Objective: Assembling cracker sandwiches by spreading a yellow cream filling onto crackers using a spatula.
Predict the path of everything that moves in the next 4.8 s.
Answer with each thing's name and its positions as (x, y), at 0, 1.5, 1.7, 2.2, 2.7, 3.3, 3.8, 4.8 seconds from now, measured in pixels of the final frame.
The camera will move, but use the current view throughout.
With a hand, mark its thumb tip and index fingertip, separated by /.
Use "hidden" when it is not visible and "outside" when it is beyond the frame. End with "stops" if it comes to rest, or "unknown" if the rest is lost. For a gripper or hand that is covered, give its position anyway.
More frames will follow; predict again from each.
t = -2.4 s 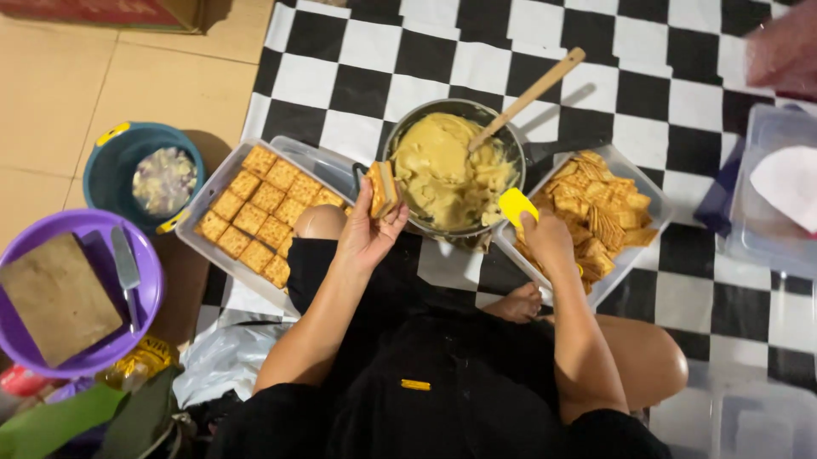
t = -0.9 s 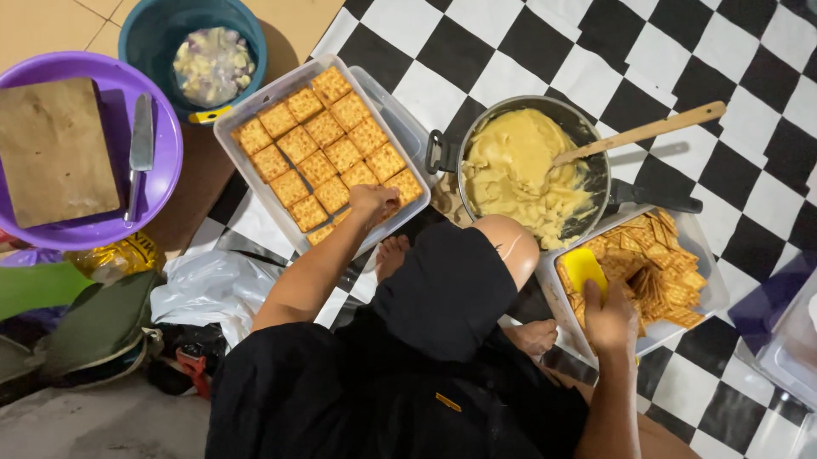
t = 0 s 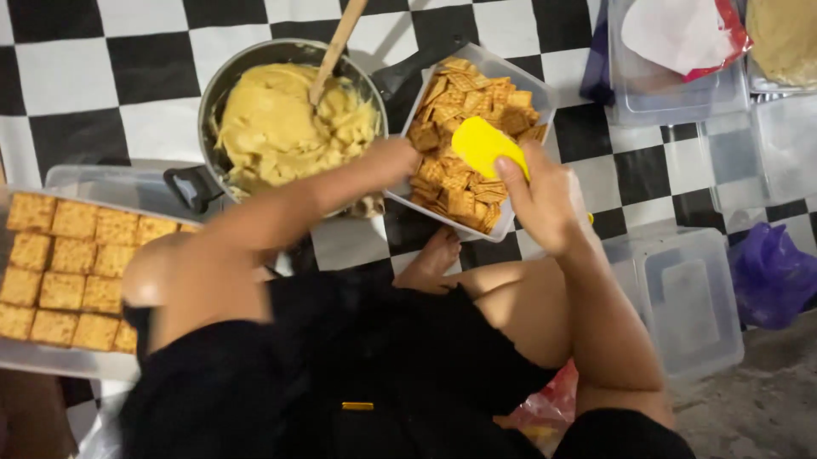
yellow spatula: (489, 148) (403, 130) (401, 154) (311, 147) (284, 138) (296, 166) (238, 86) (290, 197)
square cracker: hidden (241, 207) (212, 213) (180, 218) (182, 207) (156, 210) (200, 185) (281, 199)
left hand: (415, 171)/(409, 172) (244, 216)/(233, 212) (213, 220)/(205, 219) (174, 222)/(173, 223) (176, 215)/(177, 213) (148, 219)/(144, 209) (188, 191)/(185, 181) (244, 189)/(271, 181)
right hand: (499, 161)/(514, 171) (416, 125)/(424, 126) (418, 151)/(423, 155) (327, 151)/(340, 147) (303, 152)/(309, 145) (294, 153)/(294, 157) (257, 115)/(259, 113) (330, 205)/(311, 191)

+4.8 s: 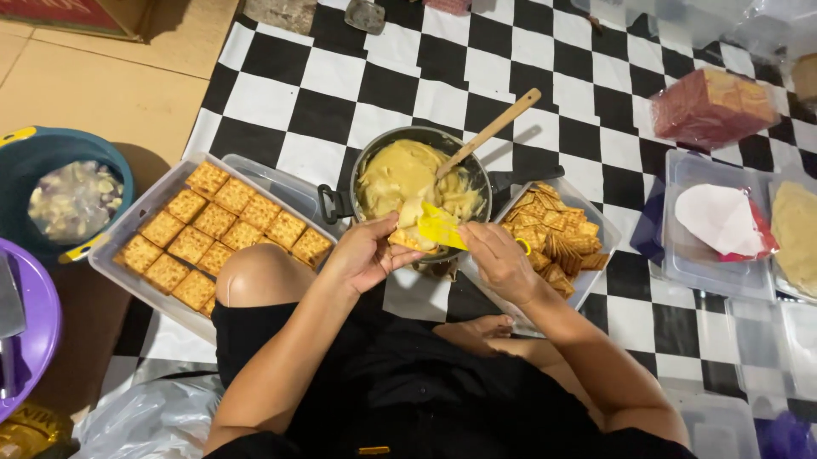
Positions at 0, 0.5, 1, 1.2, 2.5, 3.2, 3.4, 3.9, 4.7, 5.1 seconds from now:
yellow spatula: (440, 228) (473, 231) (447, 212) (434, 224) (379, 219) (379, 183) (376, 187) (374, 192) (391, 195) (410, 211)
square cracker: (410, 233) (408, 231) (410, 242) (406, 236) (368, 188) (324, 183) (321, 186) (323, 186) (366, 201) (382, 216)
left hand: (391, 216)/(405, 218) (385, 213)/(401, 215) (389, 230)/(402, 231) (389, 227)/(402, 225) (346, 197)/(346, 181) (301, 196)/(297, 173) (296, 198)/(292, 177) (296, 197)/(293, 176) (343, 202)/(355, 194) (357, 219)/(372, 209)
right hand: (468, 243)/(458, 229) (505, 244)/(500, 235) (475, 225)/(464, 226) (463, 245)/(455, 232) (400, 246)/(397, 224) (395, 193)/(394, 192) (386, 192)/(391, 191) (380, 199)/(381, 211) (411, 205)/(405, 188) (428, 213)/(422, 202)

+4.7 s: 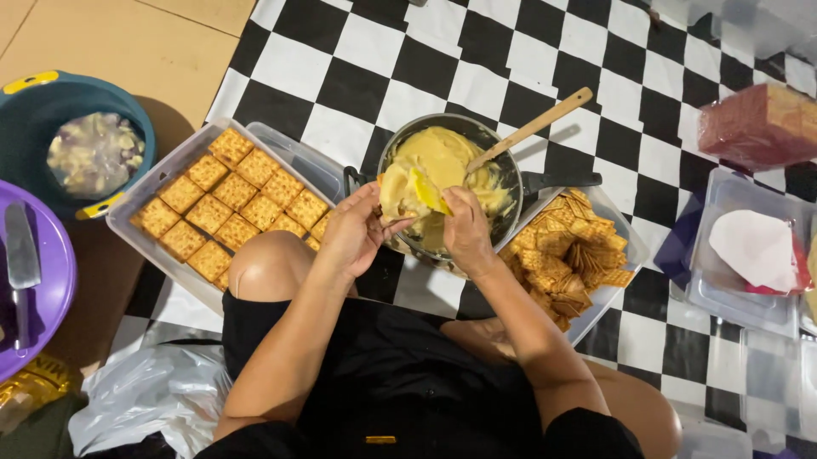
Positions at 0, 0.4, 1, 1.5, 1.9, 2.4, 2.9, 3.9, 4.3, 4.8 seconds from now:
yellow spatula: (428, 193) (446, 213) (441, 239) stops
square cracker: (400, 194) (414, 212) (397, 208) (393, 219) (404, 213) (393, 208) (422, 211) (428, 226) (428, 233) (408, 225)
square cracker: hidden hidden hidden hidden hidden (435, 219) (425, 219) (429, 234) (428, 238) (410, 227)
left hand: (375, 192)/(389, 184) (388, 212)/(404, 203) (372, 209)/(382, 196) (365, 210)/(380, 205) (378, 209)/(388, 207) (369, 190)/(399, 196) (431, 225)/(417, 204) (434, 236)/(421, 220) (432, 236)/(420, 222) (414, 223)/(406, 220)
right hand: (446, 205)/(444, 186) (463, 216)/(459, 204) (452, 254)/(454, 245) (530, 277)/(547, 270) (546, 260)/(548, 266) (449, 218)/(465, 196) (430, 229)/(460, 193) (430, 239)/(441, 219) (433, 241)/(444, 222) (460, 230)/(458, 219)

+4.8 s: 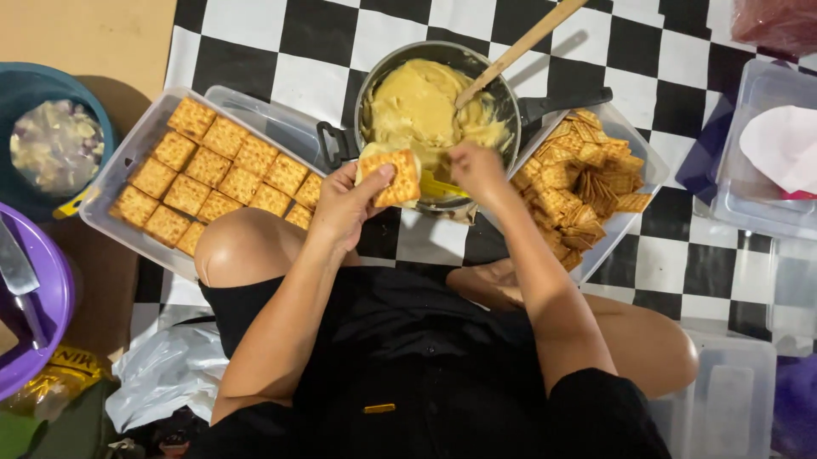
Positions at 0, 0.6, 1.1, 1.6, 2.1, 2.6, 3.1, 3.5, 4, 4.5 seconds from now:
yellow spatula: (440, 187) (432, 171) (455, 150) (422, 174) (429, 171) (437, 170) (445, 162) (449, 156) (456, 163) (454, 165)
square cracker: (389, 177) (386, 179) (388, 172) (390, 188) (393, 188) (400, 190) (401, 185) (399, 175) (401, 181) (407, 184)
left hand: (392, 172)/(385, 169) (397, 171)/(383, 169) (405, 176)/(381, 158) (401, 190)/(393, 159) (404, 186)/(396, 163) (409, 188)/(402, 169) (412, 186)/(402, 167) (417, 189)/(390, 159) (415, 192)/(400, 166) (420, 186)/(404, 167)
right hand: (453, 170)/(450, 158) (452, 185)/(449, 169) (465, 172)/(464, 171) (434, 188)/(452, 193) (440, 187)/(459, 194) (447, 185)/(466, 192) (452, 176)/(468, 186) (455, 170)/(468, 182) (461, 176)/(474, 187) (460, 180)/(473, 188)

